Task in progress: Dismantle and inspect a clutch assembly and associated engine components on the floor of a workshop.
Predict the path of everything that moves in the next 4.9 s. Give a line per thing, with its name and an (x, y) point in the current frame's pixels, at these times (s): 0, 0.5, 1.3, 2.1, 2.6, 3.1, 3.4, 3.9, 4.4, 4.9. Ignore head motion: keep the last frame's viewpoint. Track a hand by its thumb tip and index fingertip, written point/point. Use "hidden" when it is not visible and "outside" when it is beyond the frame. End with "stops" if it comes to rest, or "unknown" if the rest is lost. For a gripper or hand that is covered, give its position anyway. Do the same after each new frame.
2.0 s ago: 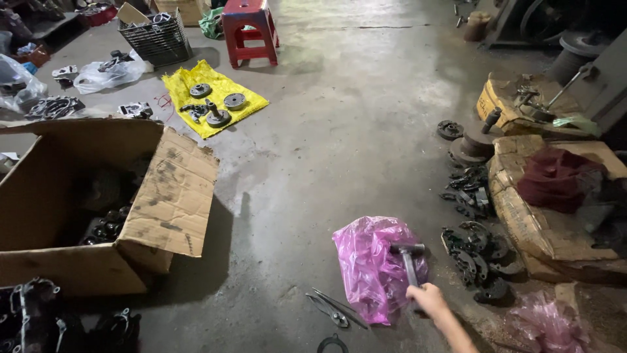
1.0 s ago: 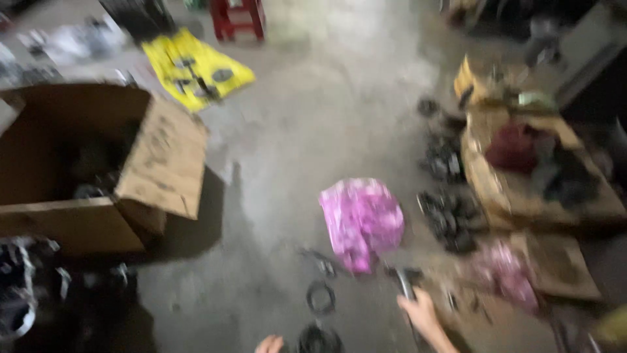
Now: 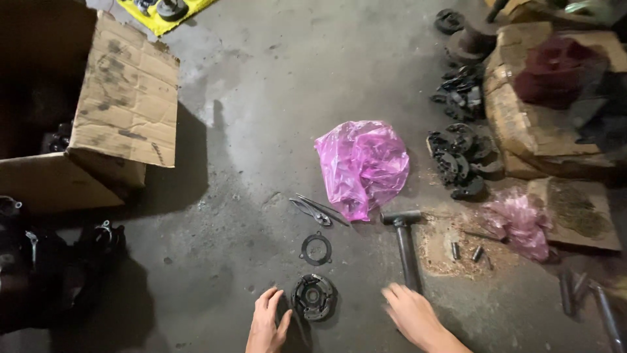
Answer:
metal hammer: (406, 243) (406, 243) (382, 214) (286, 292) (281, 293) (274, 299) (280, 286) (326, 257) (314, 264) (314, 264)
pliers: (313, 213) (302, 203) (318, 176) stops
round clutch hub plate: (313, 296) (313, 296) (294, 268) (292, 281) (293, 286) (291, 286) (295, 286) (284, 290) (286, 282) (286, 283)
left hand: (289, 314)/(282, 294) (273, 318)/(264, 302) (289, 292)/(265, 259) (300, 305)/(270, 261) (299, 307)/(272, 265) (298, 305)/(274, 263) (298, 309)/(279, 266) (259, 298)/(256, 295) (275, 303)/(280, 305) (275, 302)/(283, 300)
right hand: (390, 311)/(385, 295) (306, 220)/(311, 220) (378, 229)/(391, 214) (306, 315)/(298, 285) (310, 310)/(300, 282) (309, 313)/(299, 287) (318, 301)/(311, 271) (356, 267)/(354, 254) (298, 292)/(296, 298) (299, 292)/(297, 298)

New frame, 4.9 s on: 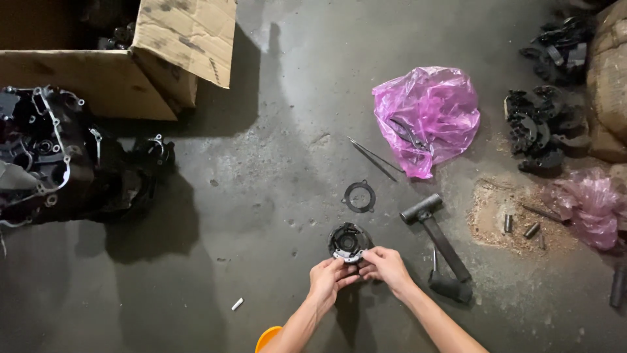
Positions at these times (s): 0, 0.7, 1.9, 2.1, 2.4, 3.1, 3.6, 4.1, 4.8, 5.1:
round clutch hub plate: (348, 242) (346, 241) (348, 244) (350, 244) (351, 245) (360, 253) (353, 245) (357, 242) (365, 233) (363, 230)
left hand: (341, 259)/(348, 258) (339, 257)/(340, 253) (344, 261)/(344, 259) (346, 262)/(346, 260) (344, 263)/(347, 261) (353, 269)/(346, 279) (341, 270)/(341, 261) (347, 255)/(344, 246) (361, 248)/(360, 242) (360, 243)/(362, 243)
right hand: (367, 255)/(363, 260) (370, 255)/(367, 250) (362, 252)/(358, 252) (363, 249)/(363, 251) (360, 239)/(358, 237) (398, 307)/(414, 305) (369, 251)/(372, 239) (367, 249)/(375, 246) (374, 242)/(374, 237) (375, 239)/(378, 228)

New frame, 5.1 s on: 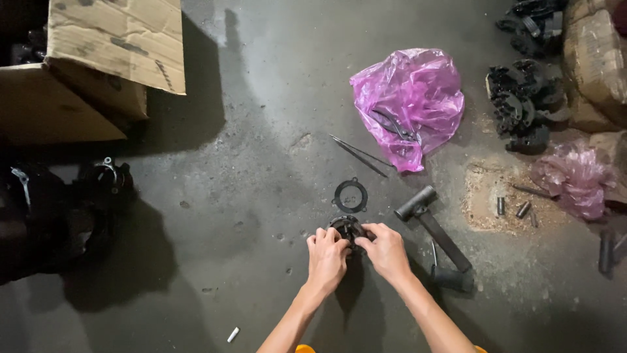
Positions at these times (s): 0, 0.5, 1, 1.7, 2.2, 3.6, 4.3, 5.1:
round clutch hub plate: (347, 234) (347, 234) (347, 241) (348, 242) (335, 244) (329, 252) stops
curved clutch shoe: hidden hidden hidden hidden (322, 221) (308, 235) hidden hidden
left hand: (346, 248)/(348, 248) (348, 250)/(349, 246) (339, 236)/(336, 221) (340, 232)/(331, 224) (315, 245)/(300, 246) (320, 250)/(317, 246) (316, 240)/(314, 248) (325, 242)/(328, 234)
right hand: (360, 242)/(362, 228) (377, 238)/(379, 228) (369, 229)/(369, 220) (359, 229)/(356, 223) (359, 259)/(358, 244) (336, 237)/(338, 226) (327, 235)/(329, 229) (332, 237)/(331, 228)

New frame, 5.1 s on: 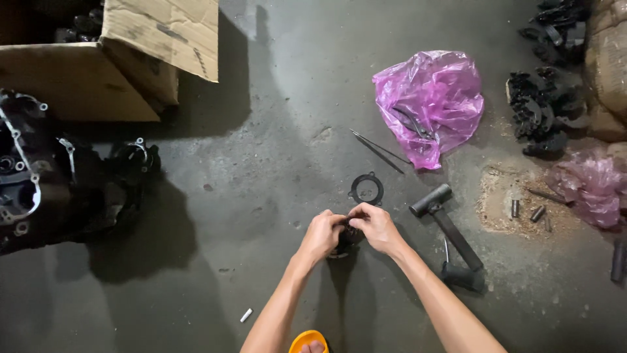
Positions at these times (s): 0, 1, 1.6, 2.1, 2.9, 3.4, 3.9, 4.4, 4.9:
round clutch hub plate: (345, 239) (339, 240) (344, 236) (339, 229) (338, 229) (340, 223) stops
curved clutch shoe: hidden hidden hidden (354, 219) (354, 225) (362, 218) (377, 209) stops
left hand: (342, 229)/(346, 222) (325, 209)/(328, 199) (340, 231)/(339, 227) (332, 253)/(331, 248) (328, 252)/(327, 245) (328, 250)/(326, 244) (331, 251)/(329, 244) (329, 252)/(326, 246) (328, 252)/(324, 244)
right hand: (350, 225)/(349, 216) (348, 226)/(349, 218) (353, 225)/(350, 214) (351, 225)/(351, 214) (347, 239)/(348, 224) (356, 231)/(356, 217) (368, 215)/(374, 200) (342, 244)/(342, 241) (350, 244)/(347, 239)

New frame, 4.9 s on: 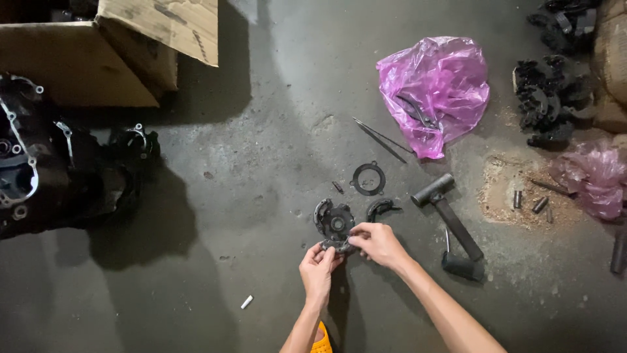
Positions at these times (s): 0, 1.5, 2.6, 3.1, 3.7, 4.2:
curved clutch shoe: (380, 207) (389, 221) (377, 244) (369, 240) (373, 241) (345, 216)
curved clutch shoe: (337, 246) hidden hidden hidden hidden (360, 253)
left hand: (331, 250)/(327, 242) (377, 214)/(375, 210) (367, 242)/(374, 218) (362, 244)/(369, 224) (370, 259)/(371, 227) (340, 226)/(338, 209)
right hand: (353, 242)/(350, 237) (394, 219)/(393, 213) (399, 215)/(401, 206) (395, 217)/(394, 212) (382, 235)/(376, 234) (407, 153)/(404, 150)

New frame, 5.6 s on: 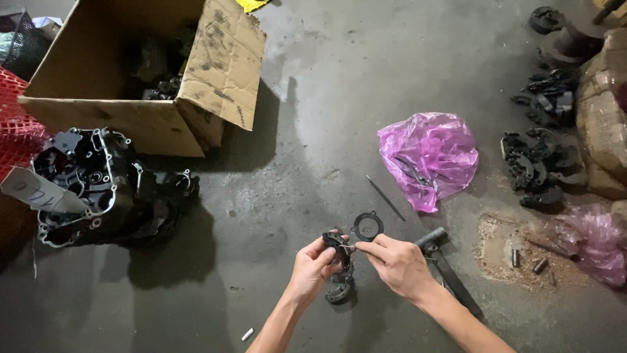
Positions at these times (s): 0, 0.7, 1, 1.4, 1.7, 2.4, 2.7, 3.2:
round clutch hub plate: (342, 273) (342, 273) (342, 273) (342, 273) (342, 273) (342, 273) (346, 248) (336, 246)
curved clutch shoe: (336, 245) (352, 271) (324, 253) (330, 274) (344, 280) hidden hidden hidden
curved clutch shoe: (323, 240) (323, 240) (323, 240) (323, 240) (323, 240) (334, 237) (337, 234) (328, 225)
thin metal pick tool: (353, 247) (379, 270) (386, 259) (378, 267) (346, 264) hidden hidden hidden
left hand: (332, 250)/(337, 232) (354, 283)/(358, 271) (325, 258)/(322, 249) (327, 285)/(330, 267) (345, 293)/(345, 278) (343, 249)/(335, 242) (345, 251)/(335, 241) (336, 237)/(328, 226)
right hand: (369, 254)/(359, 244) (366, 299)/(379, 296) (385, 270)/(391, 269) (401, 285)/(390, 278) (356, 298)/(343, 270) (370, 248)/(368, 243) (361, 248)/(361, 243) (363, 255)/(364, 254)

